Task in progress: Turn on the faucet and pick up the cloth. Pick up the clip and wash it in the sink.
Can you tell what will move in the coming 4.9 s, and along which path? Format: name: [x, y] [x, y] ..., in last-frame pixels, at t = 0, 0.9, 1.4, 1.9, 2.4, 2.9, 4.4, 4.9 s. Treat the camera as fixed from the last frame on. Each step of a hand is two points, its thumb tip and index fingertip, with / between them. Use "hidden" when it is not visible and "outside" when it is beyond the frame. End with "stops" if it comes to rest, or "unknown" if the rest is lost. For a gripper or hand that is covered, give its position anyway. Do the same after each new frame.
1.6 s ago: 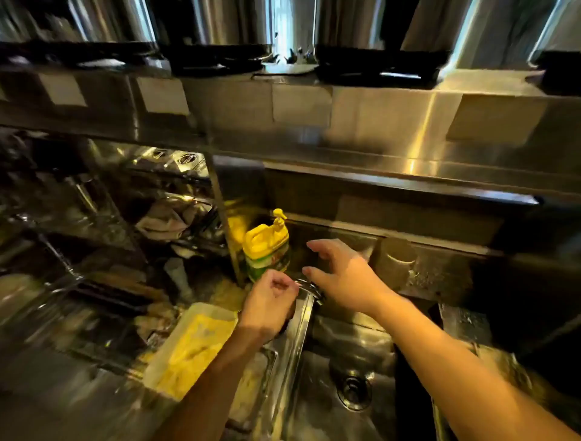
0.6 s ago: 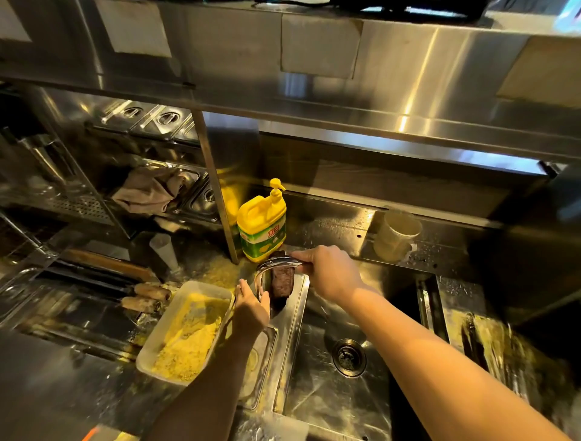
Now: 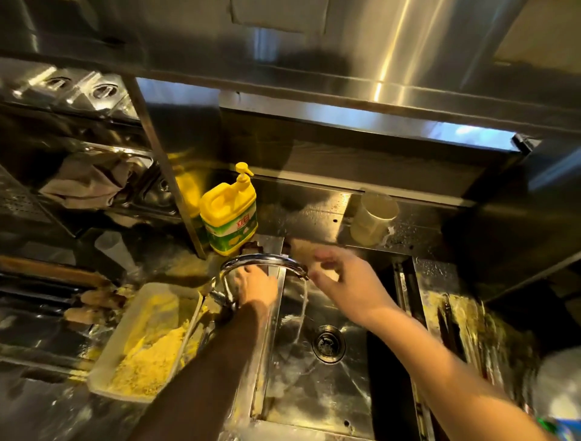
dark brown cloth: [252, 249] [386, 345] [483, 383] [491, 384] [405, 368] [306, 323] hidden [317, 321]
clear plastic tongs: hidden hidden [517, 390] [517, 377] [454, 339] [333, 334] hidden [359, 320]
left hand: [270, 275]/[251, 267] [356, 319]/[374, 328] [449, 351]/[454, 358] [451, 354]/[459, 361] [368, 329]/[378, 344] [289, 287]/[304, 300] unknown
right hand: [309, 272]/[309, 250] [401, 341]/[396, 326] [487, 412]/[506, 405] [512, 379]/[527, 381] [462, 368]/[462, 378] [337, 369]/[336, 372] unknown

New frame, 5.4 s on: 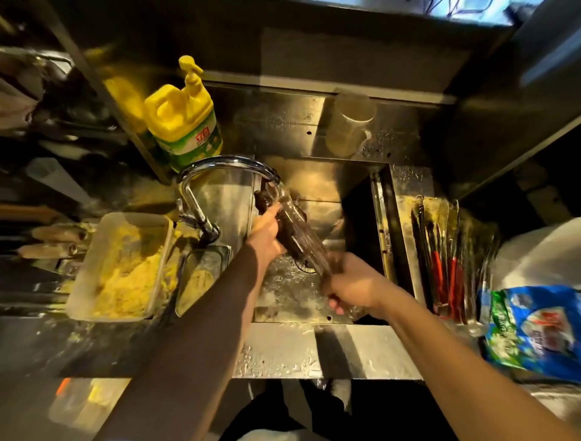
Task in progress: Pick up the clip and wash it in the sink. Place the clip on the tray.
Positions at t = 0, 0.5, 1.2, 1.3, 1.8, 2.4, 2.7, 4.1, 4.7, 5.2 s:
dark brown cloth: [283, 222] [292, 232] [298, 222] [302, 225] [294, 218] [268, 217] [313, 253] outside outside outside
clear plastic tongs: [309, 244] [314, 242] [318, 237] [313, 233] [312, 240] [370, 247] [411, 243] hidden outside hidden
left hand: [284, 205]/[293, 211] [293, 208]/[297, 213] [289, 209]/[288, 213] [295, 206]/[297, 211] [292, 204]/[291, 213] [268, 204]/[261, 213] [314, 231]/[304, 241] outside outside outside
right hand: [328, 291]/[315, 267] [333, 282]/[324, 277] [333, 279]/[330, 271] [334, 279]/[331, 272] [334, 283]/[330, 281] [398, 292]/[383, 284] [429, 290]/[409, 257] unknown

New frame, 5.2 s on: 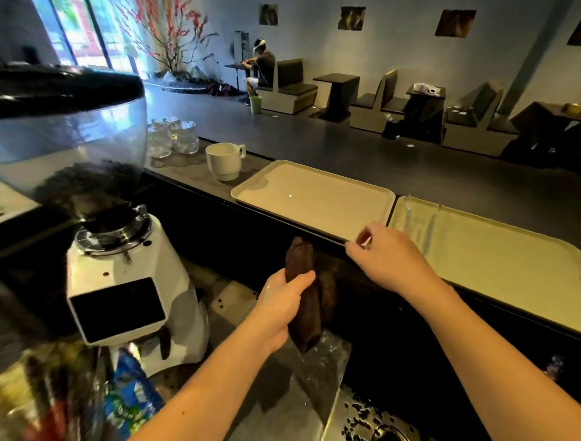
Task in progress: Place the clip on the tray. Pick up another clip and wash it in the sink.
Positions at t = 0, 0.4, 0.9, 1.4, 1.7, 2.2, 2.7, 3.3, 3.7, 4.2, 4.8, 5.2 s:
dark brown cloth: [306, 293] [180, 365] outside outside outside outside outside outside outside outside outside outside
clear plastic tongs: hidden hidden [55, 394] [76, 393] [59, 383] outside outside outside outside outside outside outside
left hand: [313, 273]/[319, 272] [182, 347]/[190, 343] outside outside outside outside outside outside outside outside outside outside
right hand: [346, 242]/[358, 246] [193, 323]/[196, 326] [73, 413]/[74, 417] [70, 435]/[89, 402] [58, 418]/[77, 376] outside outside outside outside outside outside outside

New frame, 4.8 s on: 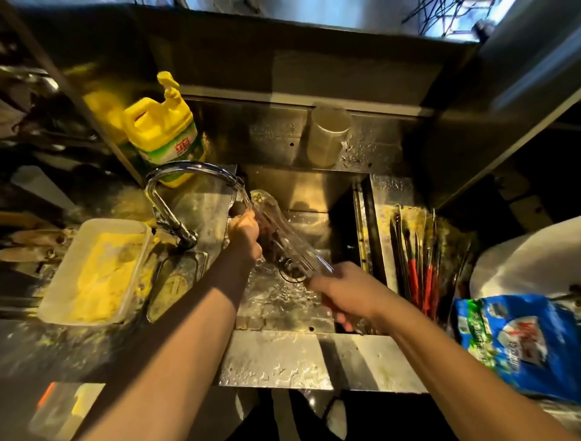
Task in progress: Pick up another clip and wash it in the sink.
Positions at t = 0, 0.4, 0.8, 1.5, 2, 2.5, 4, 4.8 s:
dark brown cloth: [263, 235] [249, 218] [252, 222] [260, 223] [269, 227] [268, 222] [382, 245] outside
clear plastic tongs: [295, 247] [299, 223] [271, 232] [278, 230] [276, 234] [282, 232] [473, 237] hidden
left hand: [257, 211]/[258, 214] [227, 202]/[252, 199] [239, 194]/[261, 199] [265, 198]/[274, 202] [266, 204]/[274, 207] [263, 202]/[273, 205] [387, 225]/[390, 228] outside
right hand: [304, 281]/[315, 298] [295, 266]/[317, 242] [292, 286]/[284, 258] [294, 272]/[288, 265] [297, 278]/[291, 273] [295, 276]/[290, 271] [469, 297]/[446, 248] outside

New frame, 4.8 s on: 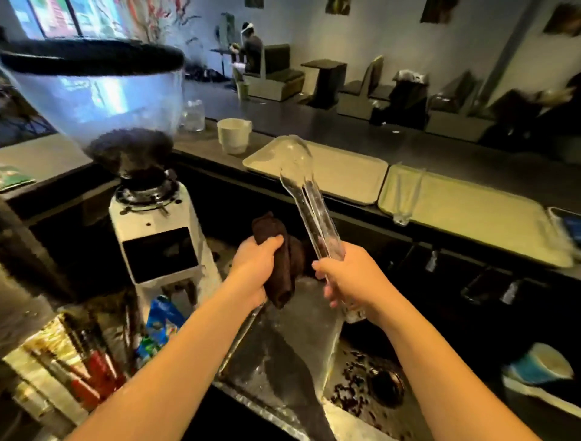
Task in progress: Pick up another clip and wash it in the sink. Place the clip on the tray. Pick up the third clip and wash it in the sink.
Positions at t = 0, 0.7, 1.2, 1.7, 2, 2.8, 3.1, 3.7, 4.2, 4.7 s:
dark brown cloth: [280, 258] [407, 253] [399, 250] [374, 252] [316, 270] [15, 438] outside [55, 409] outside outside
clear plastic tongs: [318, 223] [488, 222] [462, 208] [465, 192] [455, 209] hidden hidden hidden hidden hidden
dark metal perforated tongs: hidden hidden hidden hidden hidden [105, 339] [105, 339] [105, 328] outside outside
left hand: [281, 238]/[283, 237] [415, 235]/[417, 241] [402, 231]/[408, 237] [377, 232]/[384, 235] [316, 253]/[319, 251] [13, 412]/[15, 409] [14, 426]/[25, 417] [46, 389]/[48, 388] outside outside
right hand: [314, 267]/[316, 259] [476, 226]/[461, 237] [438, 212]/[469, 213] [424, 204]/[439, 213] [335, 237]/[337, 244] [84, 373]/[82, 382] [96, 384]/[112, 372] [104, 340]/[122, 345] outside outside

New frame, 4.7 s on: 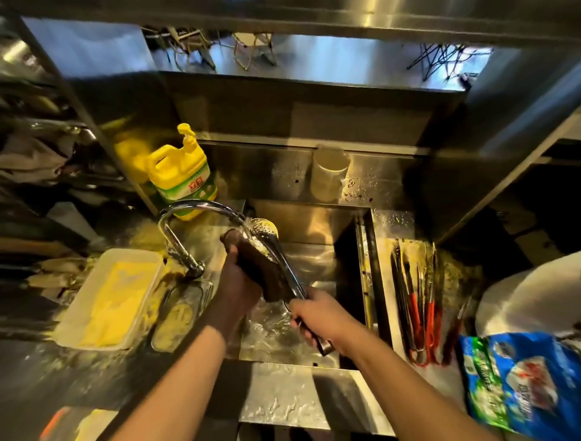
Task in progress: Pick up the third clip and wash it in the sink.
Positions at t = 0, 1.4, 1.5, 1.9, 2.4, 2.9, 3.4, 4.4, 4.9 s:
dark brown cloth: [257, 266] [261, 260] [259, 254] [242, 246] [259, 254] [252, 246] [260, 255] [245, 251] [265, 280]
dark metal perforated tongs: [290, 280] [273, 277] [281, 281] [294, 284] [289, 266] [279, 277] [276, 275] [293, 269] [308, 255]
left hand: [235, 245]/[258, 246] [263, 255]/[272, 247] [266, 259]/[275, 250] [248, 237]/[250, 239] [243, 236]/[261, 243] [254, 251]/[268, 248] [261, 249]/[266, 246] [244, 238]/[239, 245] [270, 262]/[271, 266]
right hand: [292, 313]/[291, 312] [283, 303]/[279, 309] [281, 304]/[277, 309] [296, 307]/[302, 317] [286, 299]/[289, 276] [282, 299]/[274, 288] [281, 300]/[280, 299] [296, 298]/[293, 294] [325, 284]/[322, 257]

